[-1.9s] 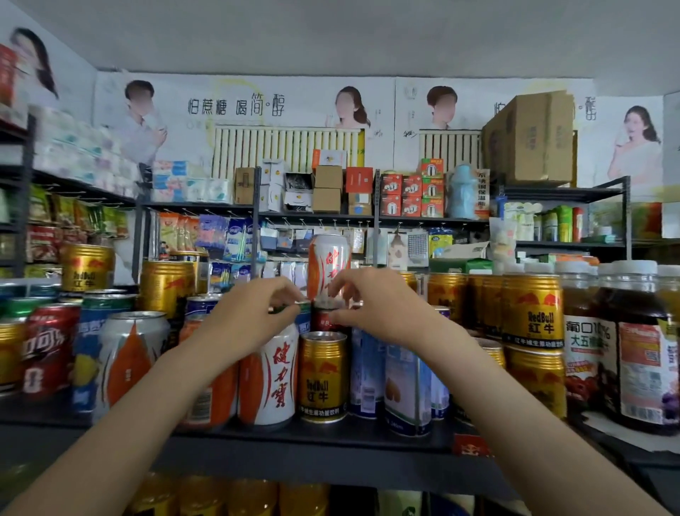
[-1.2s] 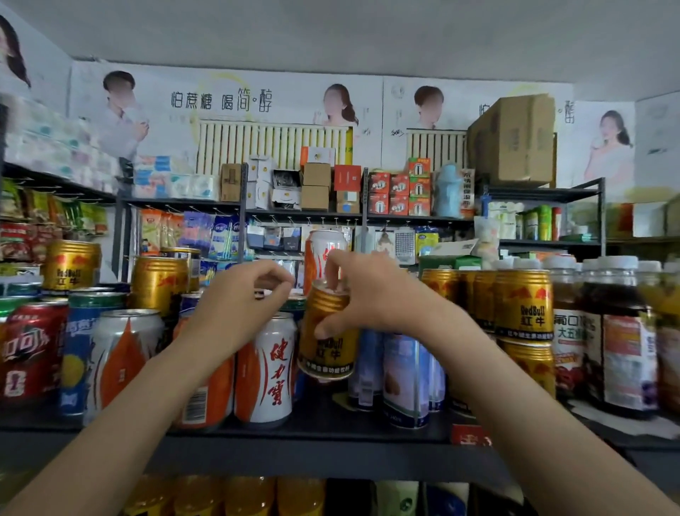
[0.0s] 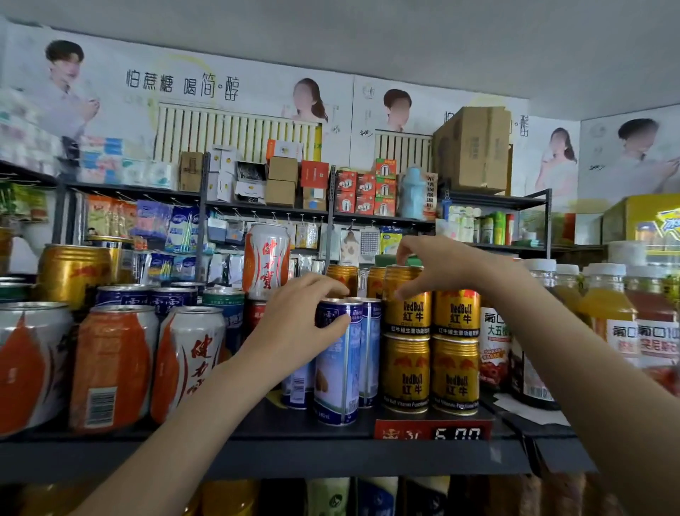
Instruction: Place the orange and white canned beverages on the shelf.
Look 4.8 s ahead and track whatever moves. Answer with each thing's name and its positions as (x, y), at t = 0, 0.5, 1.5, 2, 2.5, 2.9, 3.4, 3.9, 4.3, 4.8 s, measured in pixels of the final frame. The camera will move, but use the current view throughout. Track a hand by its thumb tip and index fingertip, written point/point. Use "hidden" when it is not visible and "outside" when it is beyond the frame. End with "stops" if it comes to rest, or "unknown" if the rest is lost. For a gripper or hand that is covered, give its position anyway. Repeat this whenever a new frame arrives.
gold Red Bull can: (73, 277) (73, 277) (56, 196) (191, 224) (349, 227) (368, 217) (400, 234) (380, 355) (382, 358) (408, 362)
blue almond drink can: (337, 362) (337, 362) (337, 362) (337, 362) (337, 362) (340, 366) (329, 360) (254, 360) (246, 364) (246, 364)
blue almond drink can: (368, 353) (368, 353) (368, 353) (368, 353) (368, 353) (368, 353) (368, 353) (368, 353) (351, 358) (341, 355)
left hand: (349, 309)/(353, 289) (190, 291)/(201, 272) (69, 229)/(50, 198) (205, 240)/(190, 222) (337, 244)/(328, 231) (373, 324)/(367, 300) (365, 327)/(334, 303) (301, 320)/(270, 293) (363, 302)/(363, 287) (366, 303)/(355, 301)
right hand: (390, 292)/(393, 259) (183, 288)/(189, 265) (20, 170)/(78, 157) (186, 161)/(206, 194) (325, 207)/(348, 193) (355, 193)/(378, 183) (382, 198)/(409, 182) (357, 322)/(385, 301) (362, 332)/(395, 314) (388, 332)/(420, 313)

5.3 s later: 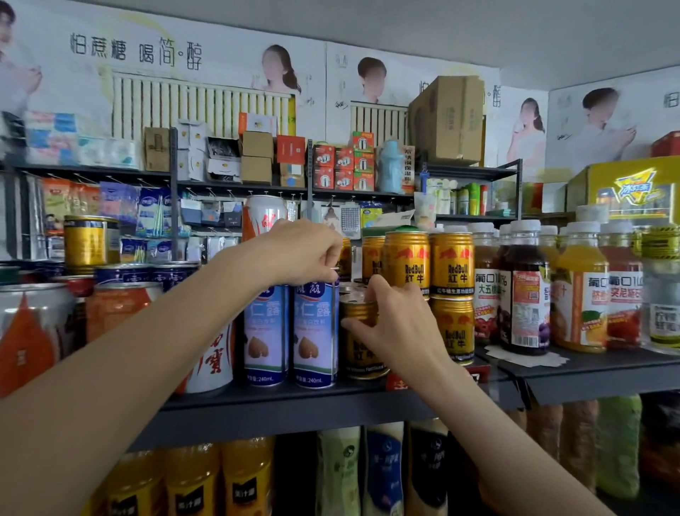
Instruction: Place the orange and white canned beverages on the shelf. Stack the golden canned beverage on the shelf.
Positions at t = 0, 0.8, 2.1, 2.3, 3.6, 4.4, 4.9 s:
blue almond drink can: (316, 333) (312, 325) (310, 327) (331, 277) outside outside outside
left hand: (341, 272)/(332, 266) (285, 252)/(289, 236) (272, 263)/(272, 258) (274, 245)/(280, 240) outside outside outside
right hand: (337, 313)/(364, 293) (376, 257)/(373, 249) (293, 318)/(312, 267) (313, 268)/(334, 216) outside outside outside

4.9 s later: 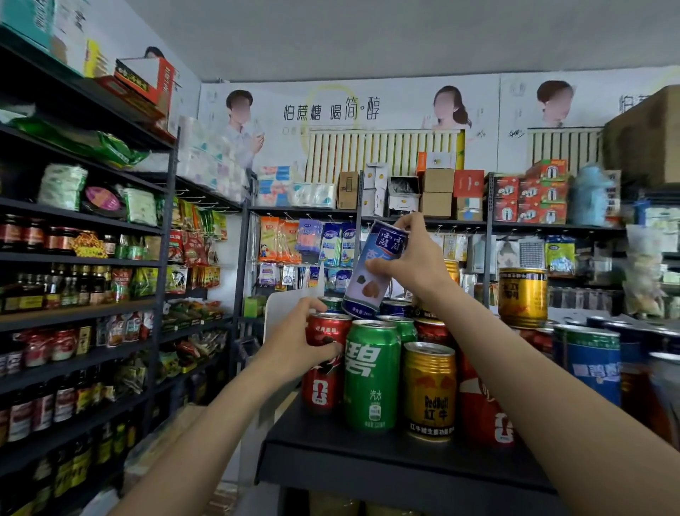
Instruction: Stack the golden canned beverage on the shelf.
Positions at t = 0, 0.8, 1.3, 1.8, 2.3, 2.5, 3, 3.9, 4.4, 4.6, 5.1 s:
gold Red Bull can: (429, 390) (430, 395) (429, 406) (429, 404) (429, 413) (525, 352) outside outside outside outside outside
blue almond drink can: (374, 270) (471, 269) (443, 321) (443, 351) (459, 359) (459, 359) hidden hidden hidden hidden hidden
left hand: (343, 342)/(331, 309) (447, 349)/(444, 353) (443, 365)/(441, 366) (432, 364)/(441, 367) (443, 372)/(450, 376) (522, 294)/(524, 280) outside outside outside outside outside
right hand: (365, 263)/(393, 231) (451, 257)/(486, 215) (419, 307)/(444, 266) (434, 324)/(446, 308) (397, 433)/(428, 357) (486, 378)/(536, 290) outside outside outside outside outside

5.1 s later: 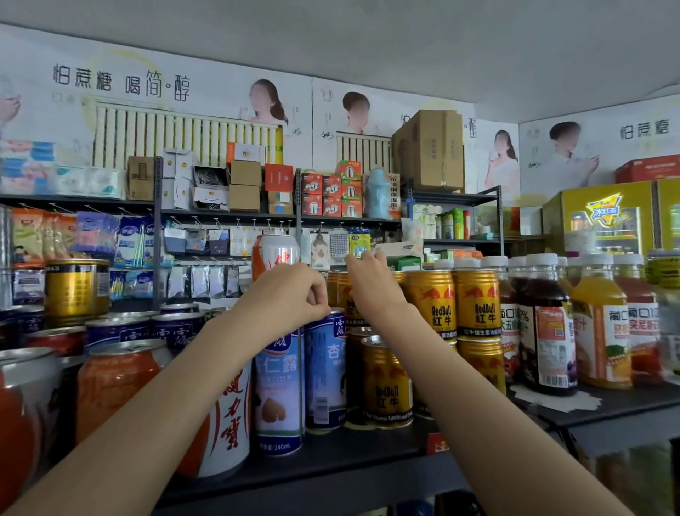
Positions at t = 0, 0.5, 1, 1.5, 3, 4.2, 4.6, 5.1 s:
gold Red Bull can: (430, 303) (425, 304) (422, 305) (388, 271) (363, 304) stops
gold Red Bull can: (351, 298) (401, 298) hidden hidden (402, 299) (390, 286) (387, 291) hidden
left hand: (330, 305)/(326, 311) (416, 310)/(413, 260) (442, 340)/(431, 256) (418, 264)/(391, 230) (386, 287)/(378, 270) stops
right hand: (358, 278)/(348, 257) (430, 311)/(418, 261) (436, 344)/(428, 255) (410, 320)/(396, 231) (409, 276)/(396, 263) (394, 257)/(388, 255) (383, 267)/(379, 265) (383, 266)/(376, 257)

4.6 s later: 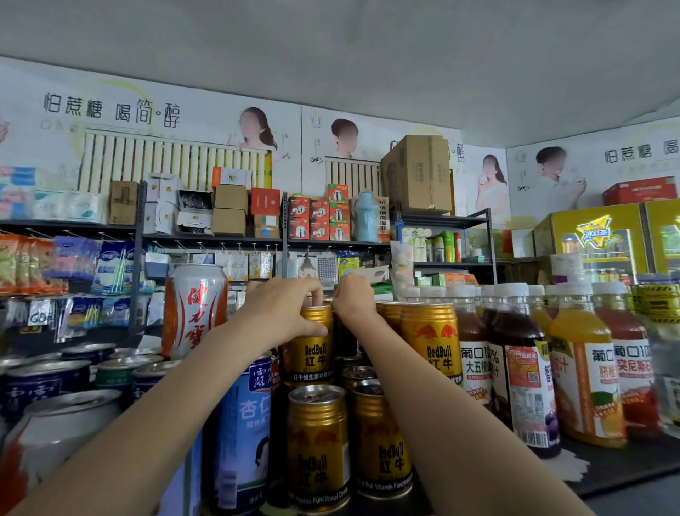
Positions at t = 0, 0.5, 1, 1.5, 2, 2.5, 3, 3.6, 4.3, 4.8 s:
gold Red Bull can: (308, 344) (306, 342) (317, 346) (313, 345) (309, 349) (315, 346) (313, 350) (310, 347) (314, 351) (320, 352)
gold Red Bull can: (431, 343) (431, 343) (433, 346) (415, 325) (364, 340) (365, 340) (365, 345) (358, 330) (361, 340) (369, 350)
gold Red Bull can: (391, 322) (391, 322) (391, 322) (391, 322) (391, 322) (391, 322) (391, 322) (391, 322) (391, 322) (414, 343)
left hand: (333, 325)/(321, 303) (331, 325)/(320, 304) (353, 310)/(351, 288) (336, 323)/(337, 292) (328, 320)/(339, 301) (357, 357)/(353, 283) (353, 307)/(355, 296) (335, 303)/(335, 297) (342, 313)/(340, 306) (358, 344)/(364, 317)
right hand: (341, 297)/(337, 295) (338, 297)/(333, 286) (391, 304)/(400, 271) (390, 307)/(415, 271) (340, 329)/(358, 295) (366, 360)/(353, 290) (369, 316)/(359, 301) (362, 292)/(353, 293) (357, 320)/(344, 293) (391, 331)/(402, 299)

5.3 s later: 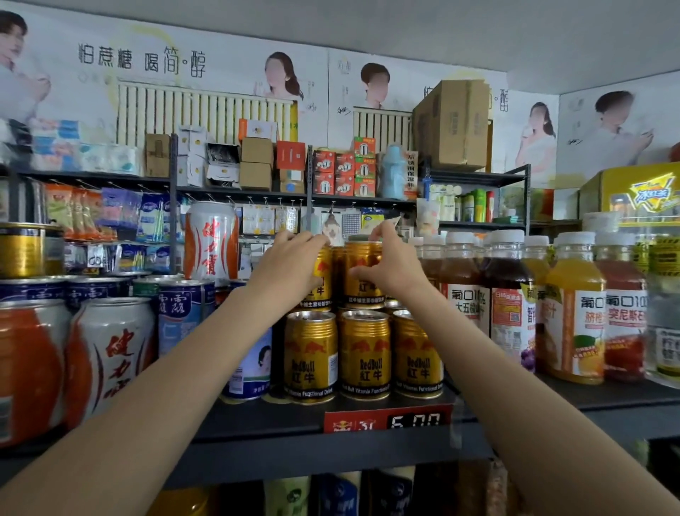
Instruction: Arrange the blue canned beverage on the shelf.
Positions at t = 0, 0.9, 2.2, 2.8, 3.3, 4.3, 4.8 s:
blue almond drink can: (186, 335) (186, 335) (171, 352) outside outside outside outside
left hand: (325, 276)/(329, 233) (179, 222)/(199, 202) (91, 310)/(109, 303) outside outside outside outside
right hand: (346, 267)/(369, 237) (253, 218)/(255, 204) (152, 310)/(170, 286) outside outside outside outside

